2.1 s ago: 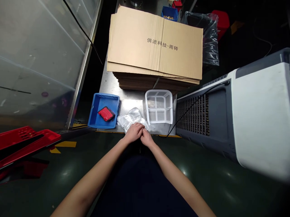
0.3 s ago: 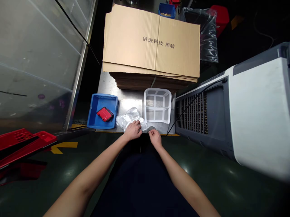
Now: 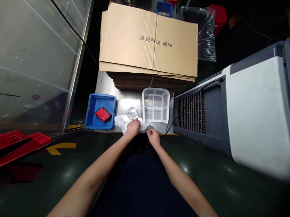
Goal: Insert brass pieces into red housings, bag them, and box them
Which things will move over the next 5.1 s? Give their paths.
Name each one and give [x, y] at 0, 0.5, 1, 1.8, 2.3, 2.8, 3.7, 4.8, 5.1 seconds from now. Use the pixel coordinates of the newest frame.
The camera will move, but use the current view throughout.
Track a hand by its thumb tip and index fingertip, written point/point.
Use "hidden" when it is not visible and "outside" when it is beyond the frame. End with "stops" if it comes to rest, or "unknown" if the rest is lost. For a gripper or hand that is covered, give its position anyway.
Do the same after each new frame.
right hand: [147, 131]/[148, 133] [139, 126]/[140, 126] [145, 128]/[145, 129] [145, 130]/[146, 130] [146, 132]/[148, 134] [145, 129]/[145, 130] [141, 127]/[141, 127] [142, 128]/[144, 124] [140, 129]/[141, 129]

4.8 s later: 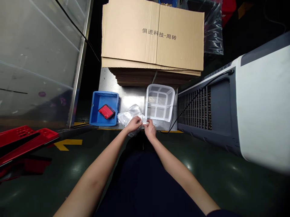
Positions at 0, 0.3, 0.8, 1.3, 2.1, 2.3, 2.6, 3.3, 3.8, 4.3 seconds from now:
bundle of clear plastic bags: [131, 117] [131, 117] [132, 117] [132, 117] [133, 117] [133, 119] [133, 120] [132, 125] [142, 139] [161, 131]
left hand: [144, 122]/[142, 122] [144, 123]/[143, 121] [144, 123]/[142, 123] [144, 126]/[143, 124] [142, 134]/[148, 128] [142, 146]/[145, 141] [129, 130]/[127, 129] [129, 128]/[129, 127] [138, 144]/[137, 139] [154, 137]/[153, 130]
right hand: [145, 125]/[147, 121] [143, 126]/[145, 126] [144, 125]/[144, 126] [144, 124]/[144, 127] [150, 126]/[150, 127] [145, 124]/[147, 122] [144, 124]/[146, 123] [140, 126]/[141, 126] [149, 147]/[149, 138] [167, 144]/[171, 134]

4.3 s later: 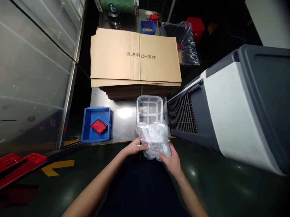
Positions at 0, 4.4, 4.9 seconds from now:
bundle of clear plastic bags: [154, 140] [142, 157] [137, 155]
right hand: [160, 154]/[164, 143] [165, 151]/[164, 151] [155, 144]/[159, 136]

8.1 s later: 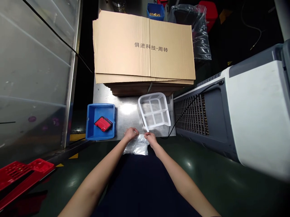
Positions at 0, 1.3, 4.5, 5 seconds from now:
bundle of clear plastic bags: [136, 145] [136, 143] hidden [157, 126]
left hand: [138, 129]/[137, 129] [129, 141]/[126, 140] [150, 121]/[148, 121] [150, 126]/[148, 129]
right hand: [143, 134]/[144, 134] [149, 138]/[150, 139] unknown

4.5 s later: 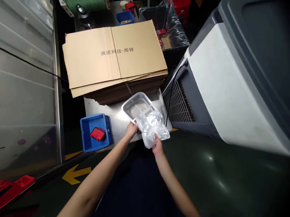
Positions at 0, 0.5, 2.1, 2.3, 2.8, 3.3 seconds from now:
bundle of clear plastic bags: hidden [151, 125] [142, 119] [143, 118] [144, 119] [143, 121]
white plastic mesh basket: [140, 110] [140, 114] [145, 120] stops
left hand: [140, 121]/[139, 122] [140, 126]/[139, 130] [127, 120]/[127, 111] [129, 120]/[127, 112] [144, 117]/[142, 116] [146, 118]/[143, 115]

